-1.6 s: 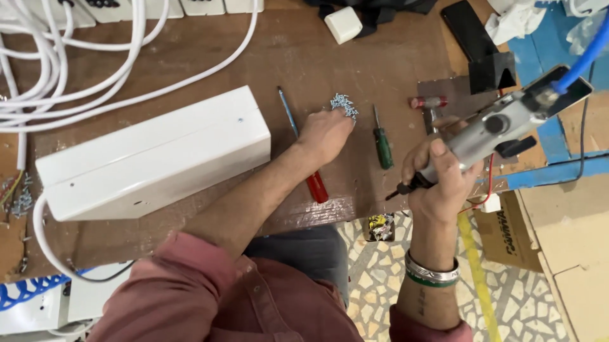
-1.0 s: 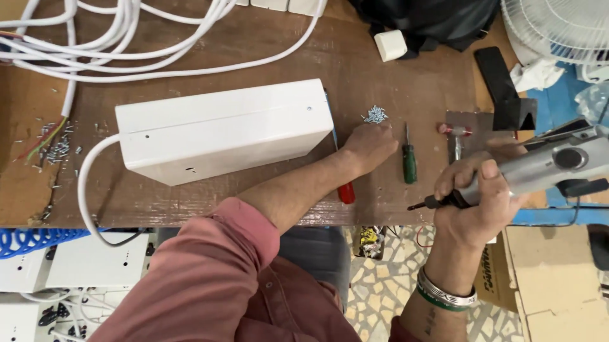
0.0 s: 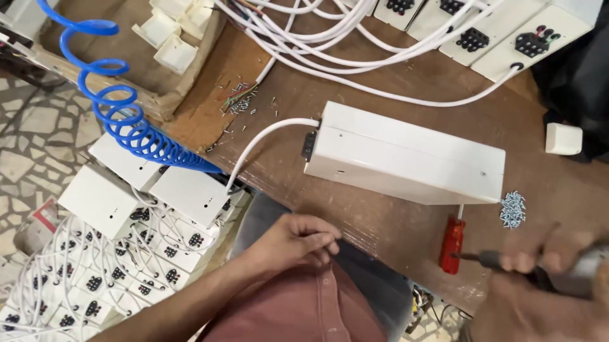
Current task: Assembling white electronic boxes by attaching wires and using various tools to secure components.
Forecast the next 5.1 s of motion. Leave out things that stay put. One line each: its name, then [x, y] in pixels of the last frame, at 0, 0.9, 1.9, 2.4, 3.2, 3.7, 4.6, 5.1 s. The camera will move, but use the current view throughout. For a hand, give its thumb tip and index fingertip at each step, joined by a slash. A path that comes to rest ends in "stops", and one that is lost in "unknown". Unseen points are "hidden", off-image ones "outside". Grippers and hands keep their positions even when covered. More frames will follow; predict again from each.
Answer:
silver pneumatic screwdriver: [576, 277] [441, 184] [433, 39] [439, 47] [399, 51] [396, 50] [417, 54] [412, 60]
small silver screw: hidden [330, 193] [332, 127] [337, 128] hidden hidden hidden hidden
left hand: [331, 238]/[340, 240] [318, 191]/[333, 193] [333, 131]/[316, 68] [332, 128]/[320, 73] [324, 97]/[332, 88] [322, 112]/[329, 89] [326, 109]/[333, 89] [329, 112]/[334, 89]
right hand: [592, 280]/[574, 274] [453, 190]/[454, 144] [387, 52]/[420, 6] [392, 58]/[412, 20] [338, 77]/[371, 17] [333, 82]/[365, 37] [345, 83]/[377, 29] [341, 86]/[372, 36]

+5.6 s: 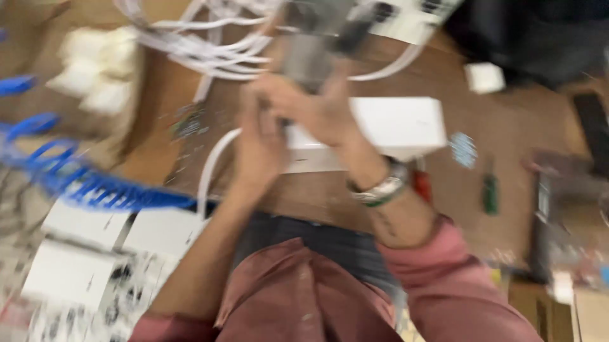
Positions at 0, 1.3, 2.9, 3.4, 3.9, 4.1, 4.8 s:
white electronic box with cable: [357, 131] [363, 192] [352, 187] [259, 249] [121, 315] outside outside
silver pneumatic screwdriver: [312, 48] [501, 202] stops
left hand: [274, 112]/[271, 90] [246, 186]/[264, 199] [311, 207]/[283, 159] [220, 251]/[202, 237] outside/[101, 285] outside [95, 327]/[106, 320]
right hand: [272, 89]/[270, 60] [433, 170]/[390, 180] [438, 185]/[418, 165] unknown

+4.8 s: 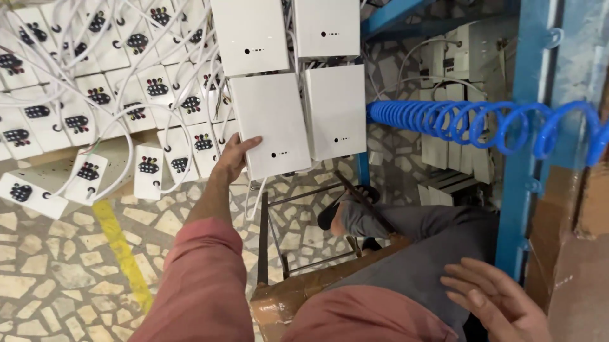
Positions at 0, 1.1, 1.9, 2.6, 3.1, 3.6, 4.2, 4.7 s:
white electronic box with cable: [270, 123] [349, 174] stops
left hand: [259, 139]/[253, 132] [329, 227]/[318, 221] outside unknown
right hand: [474, 284]/[469, 259] outside/[469, 318] [460, 308]/[469, 302] outside outside outside outside outside

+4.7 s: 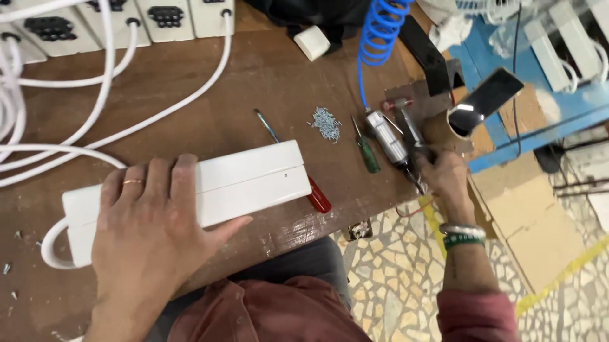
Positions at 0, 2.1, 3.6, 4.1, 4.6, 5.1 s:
red-headed hammer with black grip: [415, 143] hidden [355, 194] [347, 186] [350, 219] [350, 219]
left hand: [240, 219]/[176, 163] [244, 237]/[192, 177] [267, 215]/[217, 157] [270, 215]/[215, 159] [268, 213]/[216, 154] [268, 218]/[221, 151]

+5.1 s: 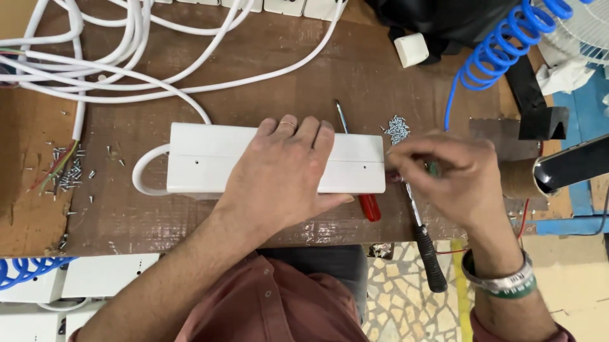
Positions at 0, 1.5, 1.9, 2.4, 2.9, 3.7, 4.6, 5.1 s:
silver pneumatic screwdriver: [460, 154] [460, 154] [460, 154] [460, 154] [460, 154] [460, 154] [490, 152] [534, 93]
left hand: [347, 202]/[318, 124] [347, 198]/[317, 129] [348, 199]/[319, 131] [349, 198]/[321, 127] [352, 198]/[323, 125] [360, 192]/[323, 126] [361, 192]/[336, 123] [375, 195]/[344, 129]
right hand: [400, 157]/[401, 145] [376, 168]/[375, 159] [377, 173]/[376, 142] [373, 172]/[372, 133] [379, 178]/[400, 128] [372, 161]/[406, 149] [475, 157]/[488, 149] [492, 95]/[478, 70]

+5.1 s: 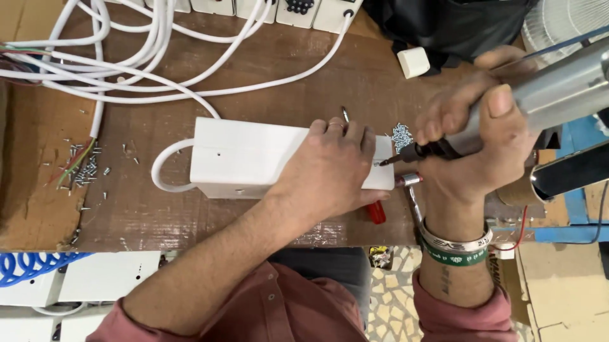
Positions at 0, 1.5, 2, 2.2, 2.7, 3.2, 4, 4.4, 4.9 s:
silver pneumatic screwdriver: [538, 100] [502, 115] [504, 130] [497, 132] [498, 125] [492, 117] [490, 120] [496, 115] [498, 113]
left hand: [385, 196]/[354, 134] [380, 191]/[348, 139] [382, 192]/[349, 142] [381, 191]/[354, 143] [381, 193]/[349, 147] [382, 191]/[353, 142] [381, 191]/[351, 143] [381, 189]/[352, 138] [383, 191]/[351, 138]
right hand: [502, 101]/[486, 79] [435, 138]/[440, 90] [411, 146]/[432, 109] [408, 148]/[430, 108] [409, 143]/[427, 115] [403, 141]/[422, 107] [402, 141]/[422, 102] [407, 139]/[422, 112] [404, 141]/[421, 107]

